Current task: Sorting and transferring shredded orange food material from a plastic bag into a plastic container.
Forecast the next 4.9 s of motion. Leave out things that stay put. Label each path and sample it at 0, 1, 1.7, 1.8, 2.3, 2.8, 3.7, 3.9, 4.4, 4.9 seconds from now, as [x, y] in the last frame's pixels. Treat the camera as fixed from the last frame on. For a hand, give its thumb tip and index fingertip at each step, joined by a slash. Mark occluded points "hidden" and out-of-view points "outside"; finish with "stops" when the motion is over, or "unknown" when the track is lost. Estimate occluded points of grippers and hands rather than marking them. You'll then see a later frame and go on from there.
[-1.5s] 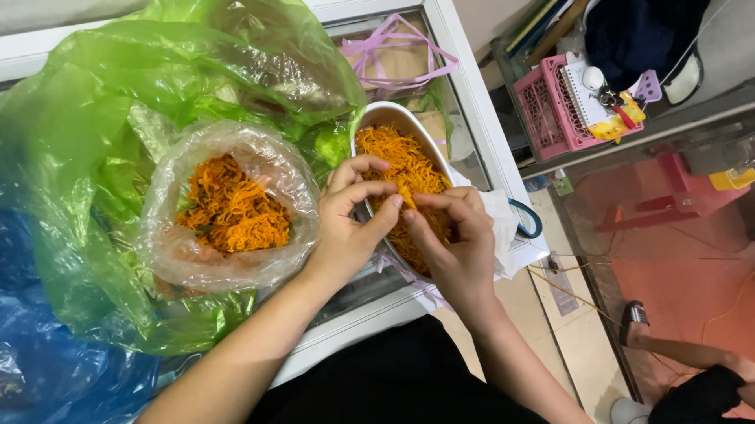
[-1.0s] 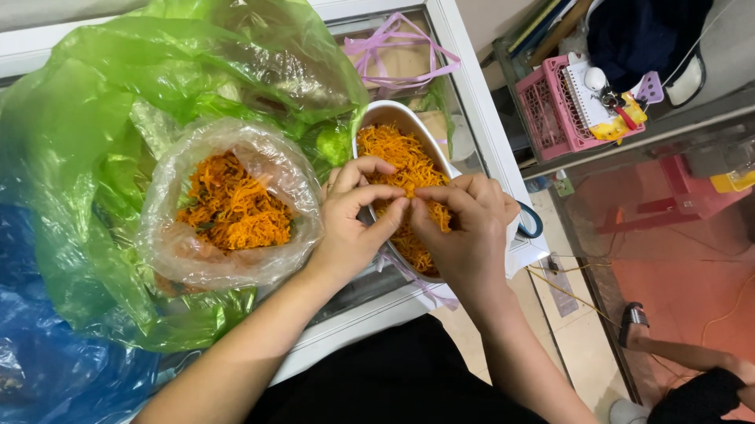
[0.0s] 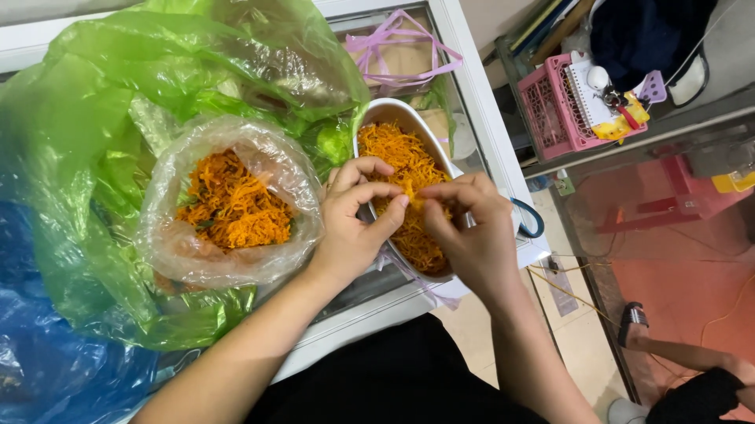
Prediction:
right hand: [427, 205]/[424, 195] [469, 181]/[473, 176] [415, 205]/[423, 196] [414, 207]/[422, 200] [434, 198]/[439, 186] [413, 204]/[420, 198] [410, 208]/[414, 195] [414, 203]/[420, 196] [421, 203]/[423, 200] [435, 198]/[428, 201]

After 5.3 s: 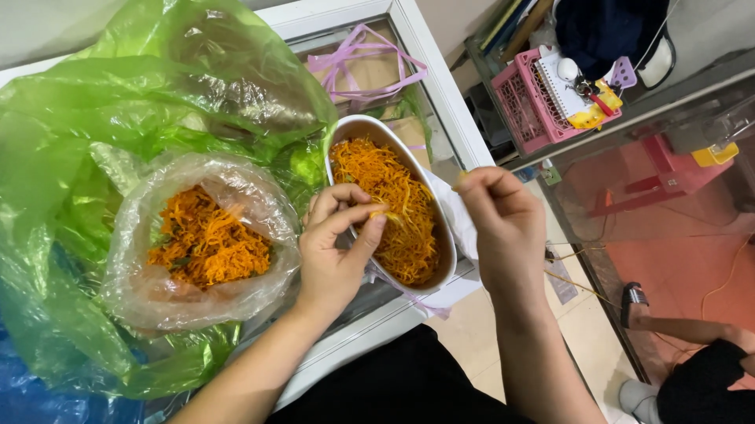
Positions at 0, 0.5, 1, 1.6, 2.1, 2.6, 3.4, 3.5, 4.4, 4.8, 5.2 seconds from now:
small piece of orange shredded food: [386, 216] [388, 216] [388, 219] [395, 225] [392, 226] [395, 229] [393, 228] stops
left hand: [383, 223]/[381, 210] [386, 224]/[383, 210] [382, 226]/[376, 218] [388, 236]/[384, 227] stops
right hand: [467, 183]/[465, 181] [405, 227]/[408, 223] [397, 231]/[403, 227] [399, 232]/[404, 227] [399, 234]/[404, 231] [423, 208]/[426, 206] [401, 235]/[403, 226] [411, 223]/[413, 218] [403, 233]/[409, 227] [397, 238]/[402, 225] [395, 236]/[402, 227]

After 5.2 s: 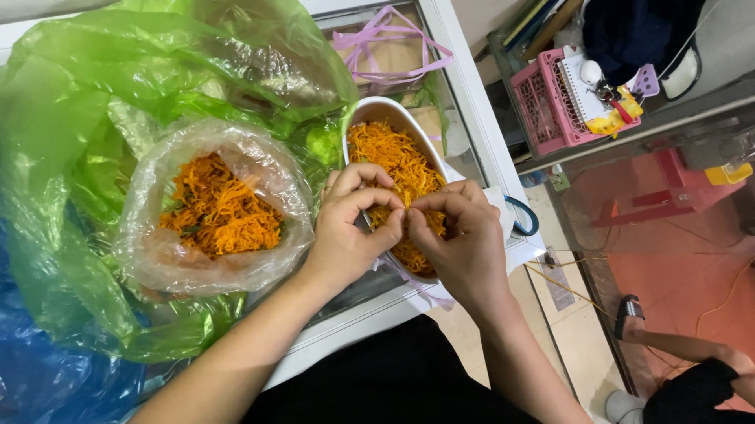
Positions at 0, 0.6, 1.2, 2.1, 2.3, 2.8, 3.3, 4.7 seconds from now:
left hand: [401, 219]/[396, 208] [400, 227]/[395, 217] [398, 216]/[389, 208] [388, 208]/[389, 198] [389, 210]/[390, 198] [392, 210]/[389, 199] [399, 214]/[395, 204] [404, 218]/[390, 210]
right hand: [410, 217]/[417, 209] [416, 220]/[421, 213] [446, 204]/[448, 198] [438, 207]/[437, 202] [436, 195]/[439, 190] [433, 186]/[440, 182] [417, 203]/[416, 197] [435, 199]/[436, 194]

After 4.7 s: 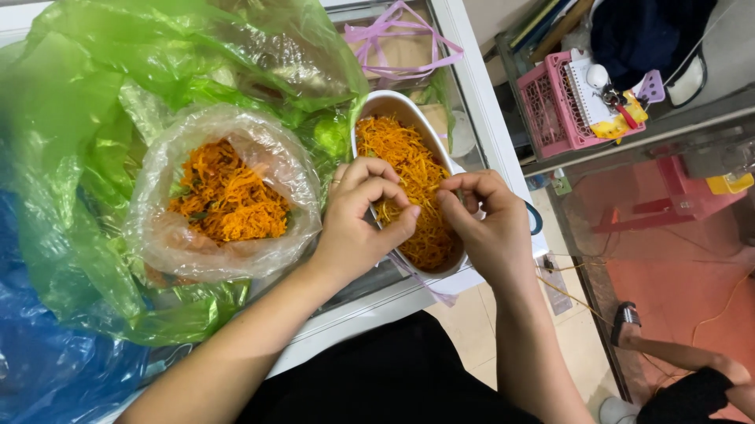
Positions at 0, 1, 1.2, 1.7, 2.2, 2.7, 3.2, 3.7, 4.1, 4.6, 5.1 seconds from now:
strip of orange shredded food: hidden hidden hidden [206, 216] [205, 227] [223, 202] [406, 183] [424, 188] [433, 199] [418, 204] [415, 216]
left hand: [413, 214]/[400, 206] [400, 196]/[397, 191] [395, 192]/[392, 189] [381, 198]/[376, 182] [388, 198]/[385, 190] [391, 189]/[381, 195] [389, 201]/[392, 194] [407, 205]/[402, 195] [419, 222]/[413, 204] [409, 207]/[403, 198] [406, 216]/[404, 206]
right hand: [444, 196]/[446, 192] [243, 196]/[238, 176] [231, 203]/[235, 183] [242, 225]/[239, 201] [242, 232]/[237, 207] [255, 207]/[256, 195] [432, 184]/[425, 189] [442, 189]/[443, 186] [447, 204]/[456, 193] [418, 217]/[426, 207] [426, 225]/[435, 216]

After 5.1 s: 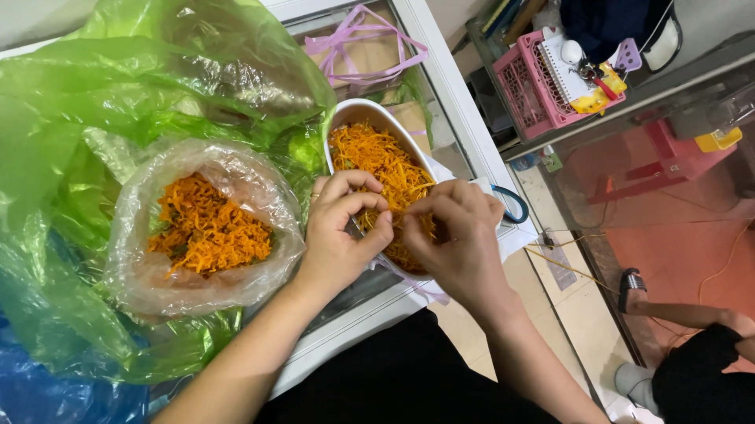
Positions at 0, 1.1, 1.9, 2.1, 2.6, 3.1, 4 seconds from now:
strip of orange shredded food: [395, 218] [398, 206] [405, 209] [410, 208] [399, 215] [402, 209] [395, 209]
right hand: [407, 225]/[414, 216] [407, 210]/[410, 202] [447, 202]/[452, 206] [455, 198]/[456, 200] [455, 194]/[453, 198] [422, 210]/[427, 211] [402, 214]/[403, 197]

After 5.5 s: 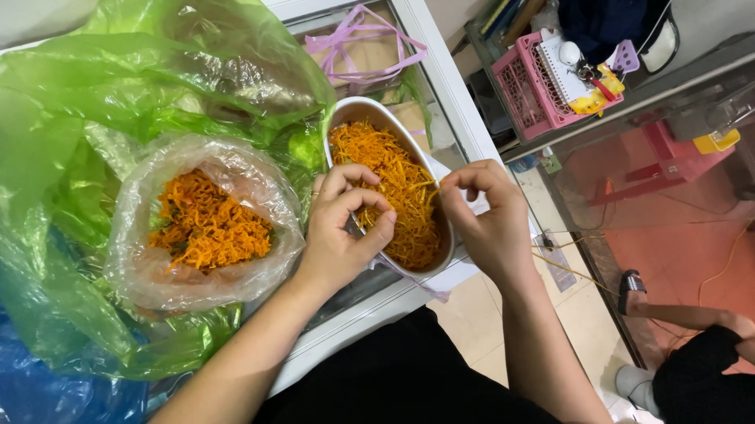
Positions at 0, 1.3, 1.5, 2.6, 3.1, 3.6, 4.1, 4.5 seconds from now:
clump of orange shredded food: hidden hidden hidden [381, 178] [388, 196] [324, 211] [285, 217] [346, 187]
left hand: [393, 219]/[383, 212] [352, 203]/[341, 180] [348, 211]/[339, 187] [345, 209]/[357, 183] [373, 213]/[369, 193] [309, 230]/[323, 211] [196, 248]/[192, 235] [256, 225]/[238, 207]
right hand: [446, 189]/[448, 186] [205, 278]/[175, 244] [191, 278]/[177, 241] [404, 187]/[396, 184] [409, 207]/[407, 206] [347, 230]/[346, 220] [314, 231]/[318, 229] [367, 201]/[365, 211]

